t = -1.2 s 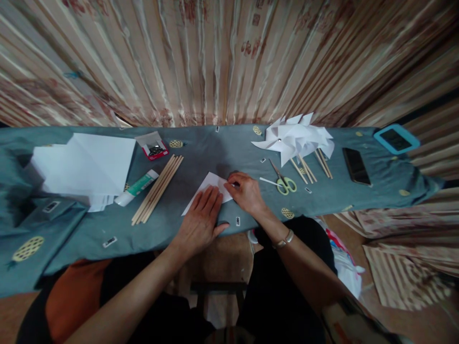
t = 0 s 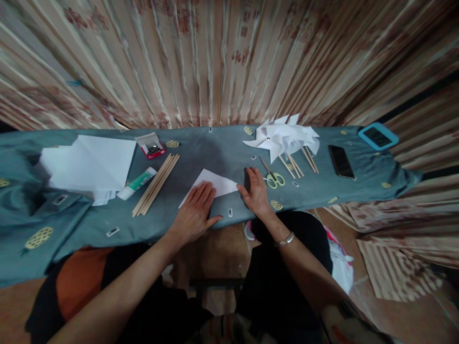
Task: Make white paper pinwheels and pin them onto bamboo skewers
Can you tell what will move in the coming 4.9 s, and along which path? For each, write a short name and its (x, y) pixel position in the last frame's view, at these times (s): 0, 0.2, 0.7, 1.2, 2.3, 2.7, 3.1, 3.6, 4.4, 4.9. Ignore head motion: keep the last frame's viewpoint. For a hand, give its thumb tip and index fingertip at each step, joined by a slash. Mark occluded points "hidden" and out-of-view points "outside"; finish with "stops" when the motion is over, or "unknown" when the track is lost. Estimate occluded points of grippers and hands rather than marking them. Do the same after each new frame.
creased white paper square: (211, 185) (211, 185) (207, 188) (213, 179) (193, 179) (180, 176) (179, 174) (163, 165) (171, 168) (171, 167)
green-handled scissors: (272, 176) (272, 176) (272, 176) (272, 176) (272, 176) (270, 174) (261, 176) (226, 196) (217, 207) (216, 206)
left hand: (222, 218)/(216, 191) (217, 220)/(210, 193) (192, 234)/(185, 206) (193, 232)/(190, 209) (210, 188)/(206, 184) (201, 186)/(195, 183) (201, 184)/(195, 180) (184, 176)/(176, 169) (194, 179)/(186, 169) (194, 179)/(186, 171)
right hand: (238, 185)/(245, 169) (239, 185)/(245, 170) (239, 186)/(245, 171) (243, 185)/(241, 173) (227, 189)/(226, 176) (272, 182)/(272, 176) (260, 181)/(261, 176) (229, 203)/(220, 196) (215, 214)/(205, 208) (211, 217)/(205, 208)

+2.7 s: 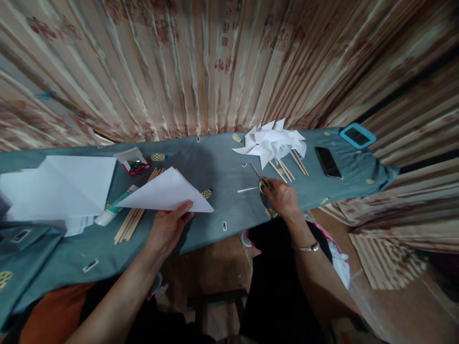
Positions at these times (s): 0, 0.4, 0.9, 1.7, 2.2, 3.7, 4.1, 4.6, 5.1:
creased white paper square: (169, 193) (168, 191) (148, 184) (157, 186) (157, 186) (168, 189) (170, 191) (172, 193) (174, 192)
green-handled scissors: (263, 181) (255, 185) (220, 211) (210, 224) (210, 222) (212, 221) (212, 221) (213, 220) (215, 219)
left hand: (193, 201)/(186, 198) (192, 200)/(186, 196) (173, 193)/(163, 187) (183, 197)/(175, 186) (183, 196)/(175, 187) (194, 201)/(187, 195) (195, 202)/(189, 196) (198, 204)/(192, 197) (200, 205)/(194, 199)
right hand: (266, 188)/(265, 182) (253, 190)/(254, 184) (223, 219)/(213, 210) (209, 233)/(198, 225) (205, 236)/(198, 225) (204, 234)/(202, 225) (204, 233)/(205, 228) (204, 235)/(207, 225) (205, 231)/(205, 223)

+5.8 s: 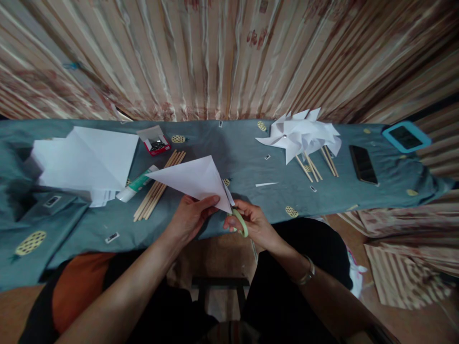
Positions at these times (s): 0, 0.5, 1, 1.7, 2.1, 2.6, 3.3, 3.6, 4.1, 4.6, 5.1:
creased white paper square: (197, 181) (197, 180) (199, 183) (199, 184) (200, 183) (201, 184) (200, 188) (202, 189) (202, 189) (204, 189) (208, 195)

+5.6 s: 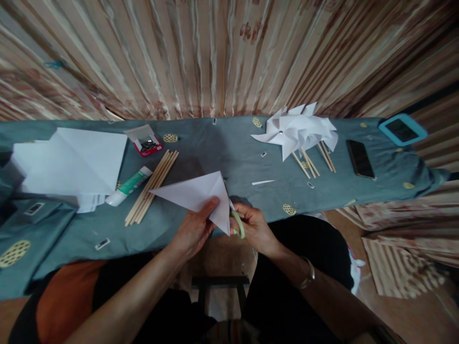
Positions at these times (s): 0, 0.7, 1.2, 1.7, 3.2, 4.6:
creased white paper square: (202, 196) (190, 189) (188, 190) (188, 190) (202, 198) (220, 205)
green-handled scissors: (235, 213) (269, 183) (279, 183) (282, 179) (305, 178) (305, 178)
thin white paper offcut: (232, 204) (266, 170) (270, 167) hidden (276, 175) (277, 176)
left hand: (222, 200)/(217, 195) (212, 190)/(203, 186) (211, 191)/(201, 184) (208, 195)/(202, 186) (222, 210)/(217, 202) (213, 198)/(210, 195)
right hand: (221, 224)/(226, 221) (265, 190)/(273, 173) (278, 172)/(262, 176) (286, 186)/(292, 180) (249, 181)/(244, 177) (240, 183)/(238, 176)

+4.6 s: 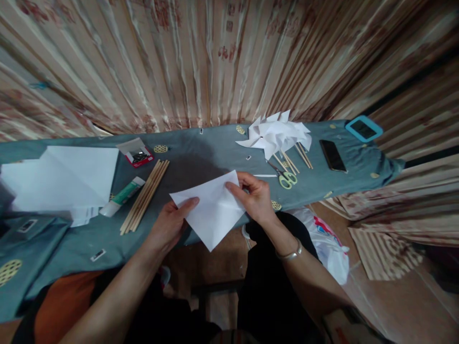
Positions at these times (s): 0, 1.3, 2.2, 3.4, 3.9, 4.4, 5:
creased white paper square: (210, 206) (189, 184) (165, 170) (159, 160) stops
green-handled scissors: (283, 176) (283, 176) (281, 182) (191, 216) stops
left hand: (203, 200)/(201, 198) (177, 182)/(173, 178) (146, 174)/(143, 168) (146, 167)/(140, 164) (145, 168)/(140, 163) (145, 167)/(139, 164) (143, 166)/(136, 162)
right hand: (227, 184)/(225, 179) (250, 183)/(244, 177) (279, 190)/(280, 176) (188, 228)/(178, 220) (189, 228)/(179, 218) (188, 228)/(179, 219) (184, 232)/(180, 218)

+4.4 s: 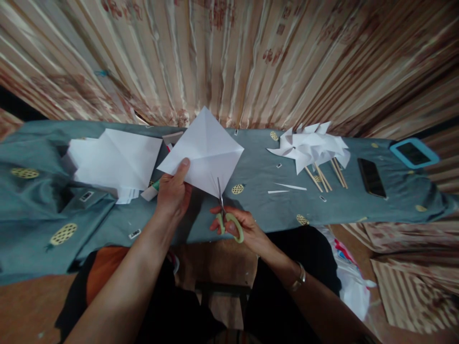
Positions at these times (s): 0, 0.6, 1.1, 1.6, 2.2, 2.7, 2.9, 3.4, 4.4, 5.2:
creased white paper square: (204, 154) (202, 153) (202, 152) (202, 152) (203, 155) (208, 158) (213, 160) (216, 162) stops
green-handled scissors: (224, 213) (224, 214) (222, 214) (223, 213) (224, 213) (227, 211) (229, 208) (231, 207) stops
left hand: (188, 159)/(186, 155) (188, 158)/(184, 153) (186, 157)/(181, 150) (185, 159)/(183, 153) (186, 159)/(185, 153) (193, 163)/(191, 157) (198, 164)/(195, 160) (201, 166)/(198, 162) stops
right hand: (225, 225)/(211, 213) (219, 228)/(212, 213) (216, 225)/(211, 216) (216, 224)/(213, 216) (217, 223)/(214, 216) (222, 219)/(215, 214) (224, 216)/(216, 212) (225, 212)/(218, 211) (222, 213)/(217, 212) (226, 212)/(222, 212)

